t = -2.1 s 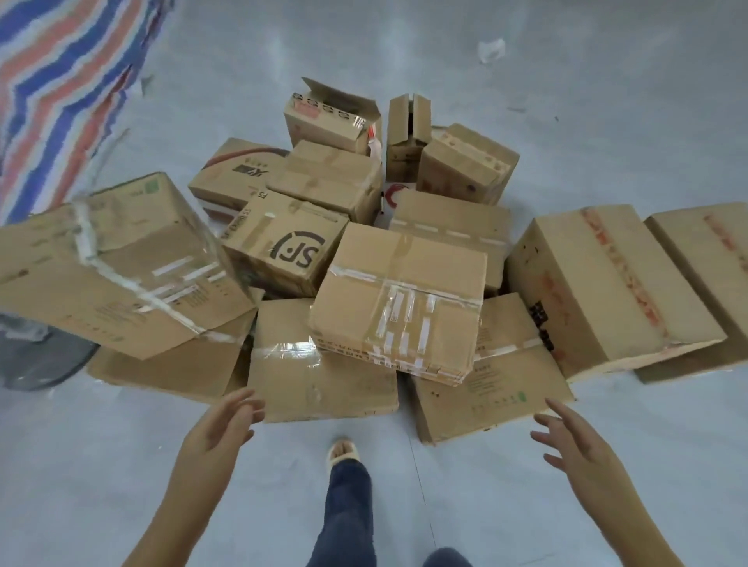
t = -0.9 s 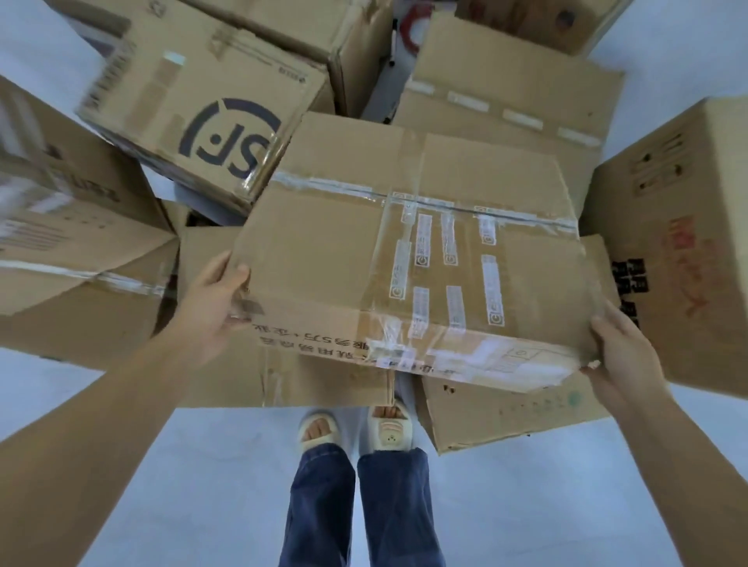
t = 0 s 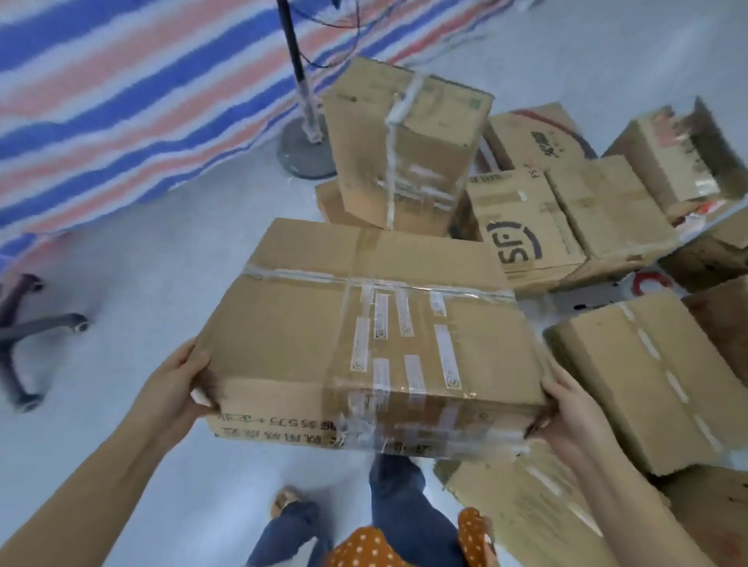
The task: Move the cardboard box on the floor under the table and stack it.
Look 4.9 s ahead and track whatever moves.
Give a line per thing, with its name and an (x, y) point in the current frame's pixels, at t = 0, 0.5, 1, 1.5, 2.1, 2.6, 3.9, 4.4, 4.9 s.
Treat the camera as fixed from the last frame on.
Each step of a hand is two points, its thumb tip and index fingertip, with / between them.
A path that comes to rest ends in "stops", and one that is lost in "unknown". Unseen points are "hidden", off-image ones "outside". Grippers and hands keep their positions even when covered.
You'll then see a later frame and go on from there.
flat cardboard box with crossed tape and white labels: (376, 337) outside outside hidden hidden hidden hidden hidden hidden
left hand: (206, 352)/(218, 332) outside unknown
right hand: (541, 379)/(535, 355) (140, 422)/(124, 405) outside outside unknown

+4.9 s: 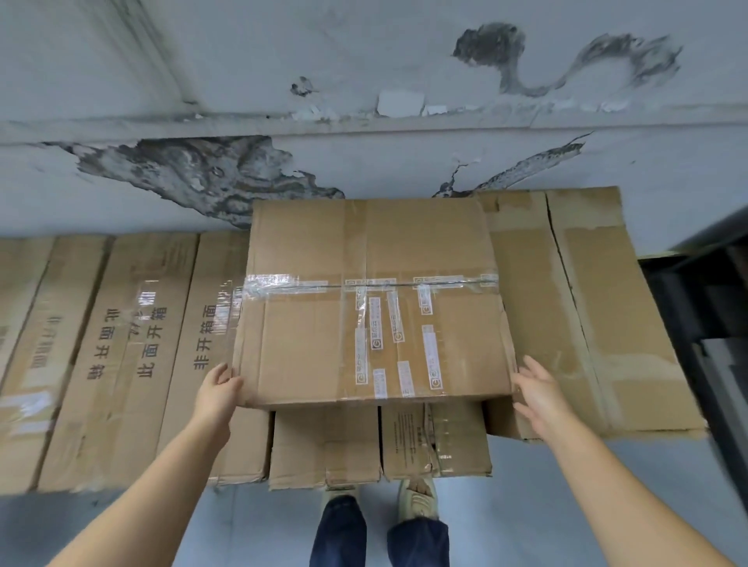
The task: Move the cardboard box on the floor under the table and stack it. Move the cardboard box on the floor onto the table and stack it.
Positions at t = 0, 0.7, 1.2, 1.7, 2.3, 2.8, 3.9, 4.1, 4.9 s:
left hand: (239, 379)/(230, 361) outside/(314, 475) unknown
right hand: (512, 375)/(523, 355) outside unknown

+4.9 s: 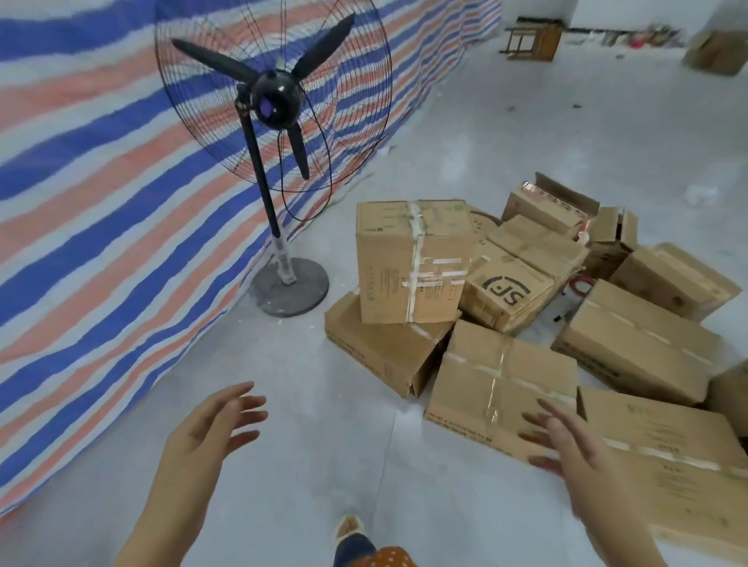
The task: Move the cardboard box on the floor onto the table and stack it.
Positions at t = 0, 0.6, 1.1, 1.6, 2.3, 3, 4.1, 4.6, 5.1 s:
large deep cardboard box with taped seam: (414, 261) (414, 261) (414, 261) (429, 269) (476, 317) (469, 367) (343, 312) (198, 459) outside
left hand: (235, 390)/(257, 383) (309, 208)/(320, 204) (359, 180)/(359, 180) (374, 212)/(374, 210) (460, 267)/(469, 267) (399, 309)/(395, 312) (221, 308)/(226, 315) outside outside
right hand: (539, 405)/(531, 396) (458, 230)/(451, 221) (413, 198)/(412, 199) (413, 226)/(417, 226) (518, 272)/(530, 267) (521, 371)/(534, 366) (446, 264)/(441, 258) (271, 301)/(262, 305) (233, 418)/(218, 431)

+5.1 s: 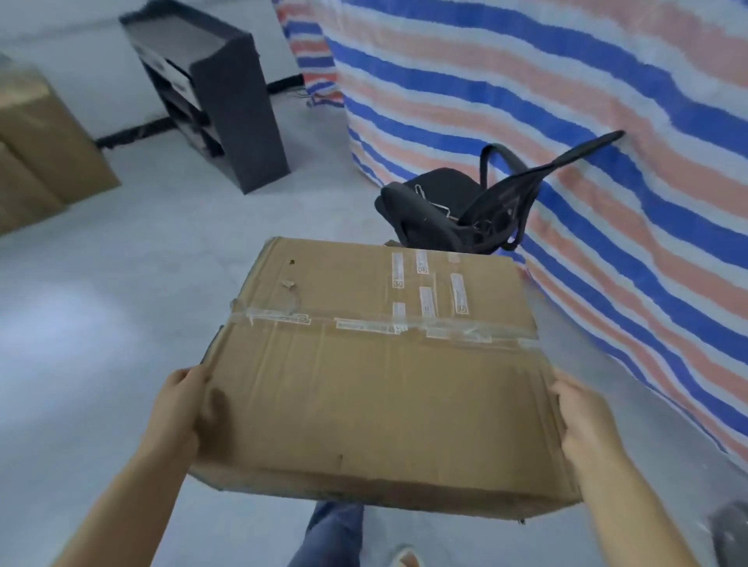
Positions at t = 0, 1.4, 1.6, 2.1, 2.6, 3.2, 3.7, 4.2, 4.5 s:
large deep cardboard box with taped seam: (386, 374) outside outside outside outside outside outside outside outside
left hand: (205, 366)/(207, 366) outside outside outside outside outside outside outside outside
right hand: (550, 375)/(541, 364) outside outside outside outside outside outside outside outside

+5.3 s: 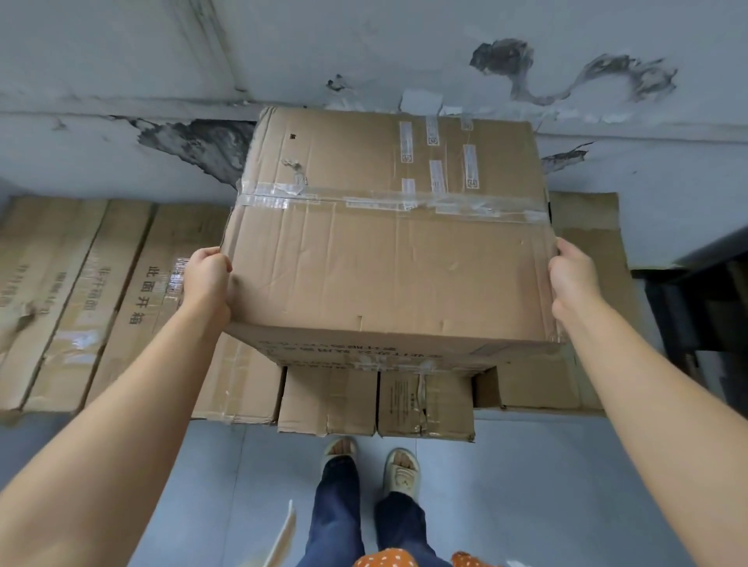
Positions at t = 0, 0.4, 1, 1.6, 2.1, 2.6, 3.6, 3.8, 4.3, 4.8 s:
left hand: (226, 269)/(225, 245) (223, 261)/(219, 221) (311, 465)/(334, 442) outside unknown
right hand: (554, 266)/(548, 237) (533, 280)/(554, 239) outside unknown

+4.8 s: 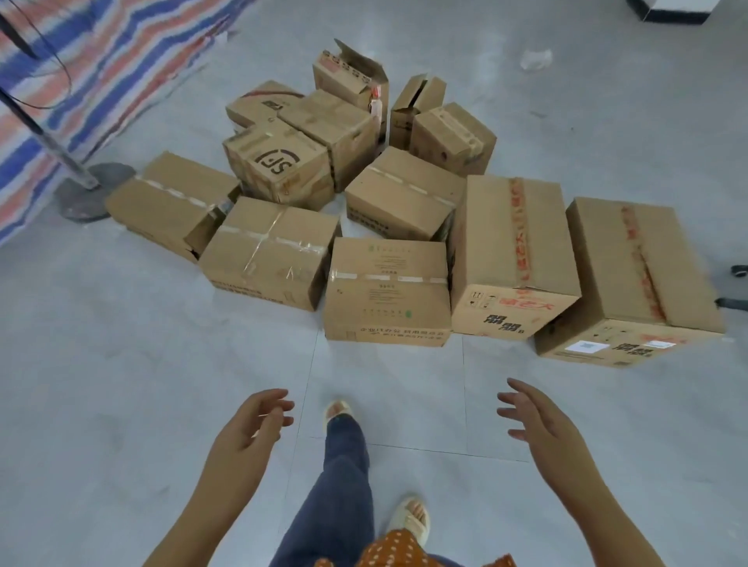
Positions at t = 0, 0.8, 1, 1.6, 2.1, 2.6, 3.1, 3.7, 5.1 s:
cardboard box with printed instructions and green marks: (388, 290) (388, 290) (388, 290) (386, 283) (370, 257) (316, 187) (277, 269) outside hidden
left hand: (276, 406)/(290, 393) (333, 273)/(333, 278) (337, 296)/(332, 299) (324, 279)/(320, 291) (284, 227)/(282, 244) (203, 212)/(208, 224) (218, 424)/(260, 436) outside unknown
right hand: (518, 394)/(504, 378) (449, 286)/(447, 295) (447, 304)/(448, 312) (455, 295)/(454, 307) (466, 245)/(458, 257) (431, 123)/(430, 145) (363, 130)/(359, 151) (287, 413)/(338, 411) unknown

